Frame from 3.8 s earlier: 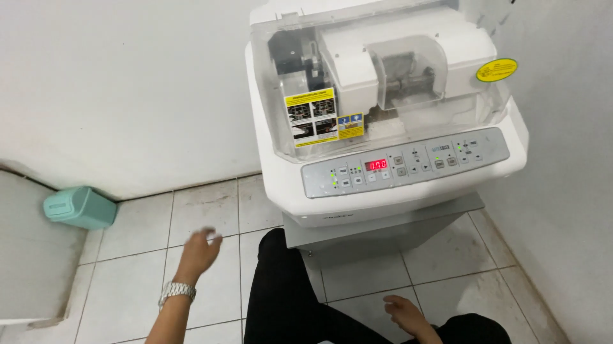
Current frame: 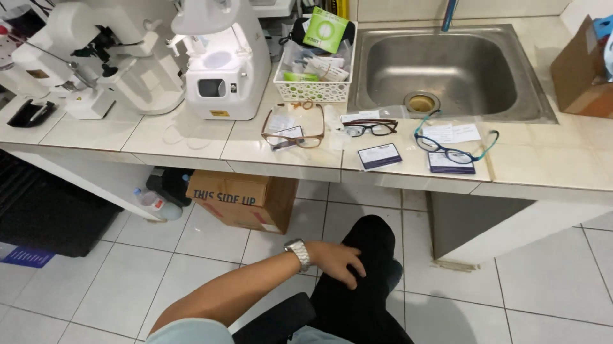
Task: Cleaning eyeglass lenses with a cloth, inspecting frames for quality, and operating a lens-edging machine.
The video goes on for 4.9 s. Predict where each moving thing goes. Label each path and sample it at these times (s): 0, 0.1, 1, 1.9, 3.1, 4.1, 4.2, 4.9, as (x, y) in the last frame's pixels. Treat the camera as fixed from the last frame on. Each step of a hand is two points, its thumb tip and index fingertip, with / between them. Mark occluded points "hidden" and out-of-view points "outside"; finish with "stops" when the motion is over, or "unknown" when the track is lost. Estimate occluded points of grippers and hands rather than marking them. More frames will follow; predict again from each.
light brown translucent eyeglasses: (293, 139) (293, 139) (280, 129) (365, 174) hidden (350, 157) (353, 154) (328, 126)
clear plastic bag with label: (284, 124) (284, 124) hidden (283, 123) (301, 70) (312, 160) (316, 157) (290, 158)
left hand: (356, 281)/(370, 256) (344, 220)/(352, 216) (258, 107)/(265, 107) (287, 153)/(283, 134) (296, 69)/(291, 76) (313, 175)/(322, 132) (317, 173)/(320, 128) (314, 149)/(308, 129)

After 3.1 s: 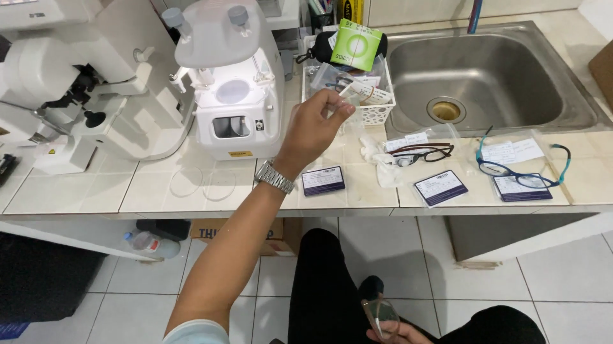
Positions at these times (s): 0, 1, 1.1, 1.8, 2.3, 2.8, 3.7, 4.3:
light brown translucent eyeglasses: hidden (446, 213) (455, 211) (422, 182) (408, 179) (406, 207) (304, 240) (288, 191)
clear plastic bag with label: (352, 103) (405, 225) (406, 219) (379, 226) (375, 232) (394, 220) (314, 247) (300, 194)
white and navy card packet: (324, 181) (324, 181) (324, 181) (324, 181) (324, 181) (324, 181) (325, 180) (322, 167)
left hand: (351, 105)/(343, 112) (424, 253)/(421, 193) (418, 243)/(416, 187) (431, 226)/(403, 191) (435, 217)/(402, 174) (399, 264)/(390, 197) (285, 219)/(305, 211) (252, 184)/(268, 171)

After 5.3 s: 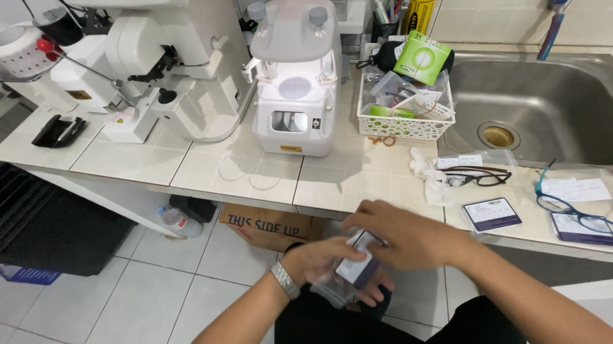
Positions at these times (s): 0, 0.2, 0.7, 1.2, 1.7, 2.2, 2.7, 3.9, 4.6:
light brown translucent eyeglasses: (337, 285) (335, 302) (337, 304) (340, 292) (350, 296) (361, 330) outside (383, 325) (388, 335)
clear plastic bag with label: (343, 279) (341, 297) (339, 279) (331, 264) (338, 269) (370, 324) (376, 332) (381, 295) (388, 300)
white and navy card packet: (360, 260) (358, 276) (340, 274) (333, 258) (338, 257) outside (378, 322) (383, 281) (392, 291)
rubber band: (389, 140) (389, 140) (381, 142) (367, 171) (386, 243) hidden hidden (413, 269) (462, 264)
left hand: (362, 256)/(386, 261) (350, 263)/(376, 284) (348, 268)/(365, 259) (336, 253)/(357, 236) (338, 238)/(350, 231) (386, 326)/(404, 335) (390, 319)/(399, 320) (386, 276)/(409, 277) (395, 296)/(424, 294)
right hand: (372, 243)/(342, 233) (369, 263)/(346, 250) (377, 155)/(375, 154) (373, 166)/(376, 174) (388, 227)/(383, 220) (387, 308)/(367, 281) (391, 301)/(380, 278) (420, 259)/(413, 246) (476, 275)/(485, 273)

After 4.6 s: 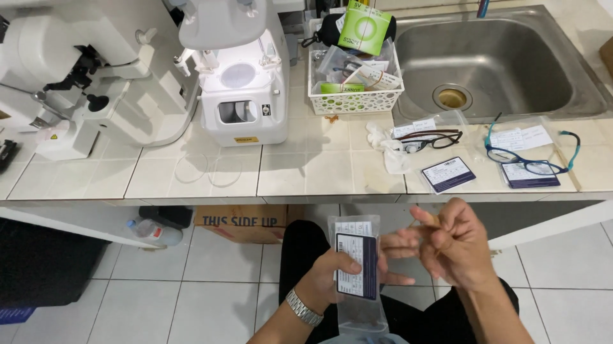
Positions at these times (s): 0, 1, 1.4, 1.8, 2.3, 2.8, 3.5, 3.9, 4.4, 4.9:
light brown translucent eyeglasses: (360, 308) (366, 312) (359, 286) (332, 212) (339, 223) hidden hidden hidden hidden hidden
clear plastic bag with label: (357, 274) (371, 302) (369, 276) (344, 211) (354, 225) (349, 263) hidden hidden hidden hidden
white and navy card packet: (356, 266) (383, 279) (387, 253) (377, 208) (381, 227) (350, 263) hidden hidden hidden hidden
rubber band: (421, 227) (400, 239) (393, 243) (391, 208) (379, 226) (347, 262) hidden hidden hidden hidden
dark brown eyeglasses: (428, 141) (428, 141) (428, 141) (428, 141) (428, 141) (428, 141) (428, 141) (428, 141) (423, 143) (421, 126)
clear plastic bag with label: (425, 125) (425, 125) (425, 125) (425, 125) (425, 125) (425, 125) (425, 125) (425, 125) (410, 137) (408, 120)
crumpled white tissue: (387, 147) (387, 147) (387, 147) (387, 147) (387, 147) (387, 147) (387, 147) (387, 147) (387, 147) (363, 143)
left hand: (363, 269)/(389, 263) (401, 260)/(405, 284) (376, 227)/(413, 253) (386, 229)/(389, 206) (355, 235)/(369, 236) (346, 286)/(343, 247) (261, 206)/(255, 203) (242, 255)/(241, 241) (337, 187)/(342, 183) (350, 146)/(349, 141)
right hand: (434, 235)/(443, 232) (400, 277)/(375, 265) (397, 257)/(386, 246) (385, 219)/(393, 198) (391, 232)/(395, 215) (354, 264)/(352, 241) (402, 248)/(391, 237) (429, 146)/(416, 123) (426, 152)/(416, 117) (422, 138)/(421, 120)

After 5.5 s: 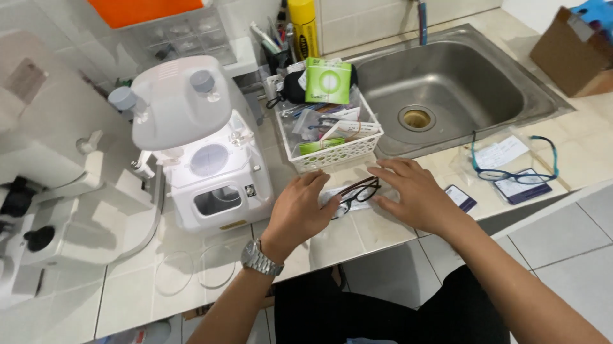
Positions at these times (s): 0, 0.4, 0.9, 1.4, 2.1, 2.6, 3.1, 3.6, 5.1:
dark brown eyeglasses: (353, 196) (344, 191) (334, 193) (327, 201) stops
white and navy card packet: (459, 199) (459, 199) (404, 214) (367, 224) (360, 228) stops
blue and teal eyeglasses: (513, 176) (513, 176) (513, 176) (513, 176) (427, 224) (395, 282) (388, 280) (398, 289) (435, 275)
clear plastic bag with label: (500, 153) (500, 153) (500, 153) (500, 153) (500, 153) (486, 162) (454, 167) (465, 182) (465, 182)
white and navy card packet: (522, 186) (522, 186) (522, 186) (522, 186) (522, 186) (522, 186) (522, 186) (523, 186) (445, 213)
left hand: (334, 200)/(325, 175) (341, 204)/(346, 179) (344, 199)/(336, 169) (383, 213)/(383, 198) (435, 217)/(450, 217) (405, 275)/(417, 272) (395, 273)/(407, 268) (405, 281)/(416, 279) (457, 268)/(445, 269)
right hand: (376, 197)/(370, 171) (447, 218)/(480, 188) (412, 214)/(412, 202) (513, 191)/(519, 162) (562, 250)/(554, 239) (488, 152)/(481, 146) (446, 158)/(435, 150) (528, 198)/(505, 169) (458, 265)/(445, 260)

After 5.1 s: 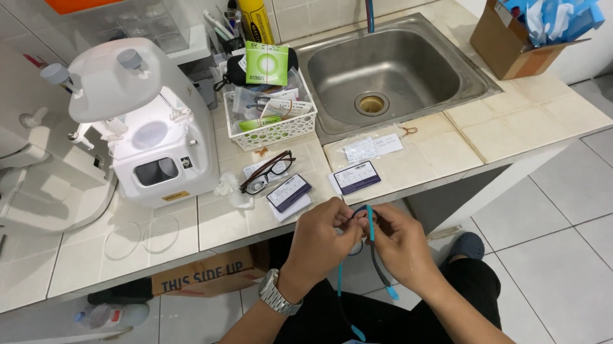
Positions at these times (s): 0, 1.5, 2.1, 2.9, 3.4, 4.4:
blue and teal eyeglasses: (356, 234) (366, 207) (389, 202) (377, 195) (378, 168) (375, 142)
left hand: (360, 221)/(350, 222) (367, 193)/(360, 196) (379, 172)/(376, 180) (376, 184)/(367, 194) (357, 151)/(358, 162) (371, 163)/(370, 146)
right hand: (364, 219)/(355, 216) (372, 197)/(369, 193) (401, 174)/(381, 169) (425, 178)/(402, 154) (423, 168)/(394, 160) (415, 116)/(411, 99)

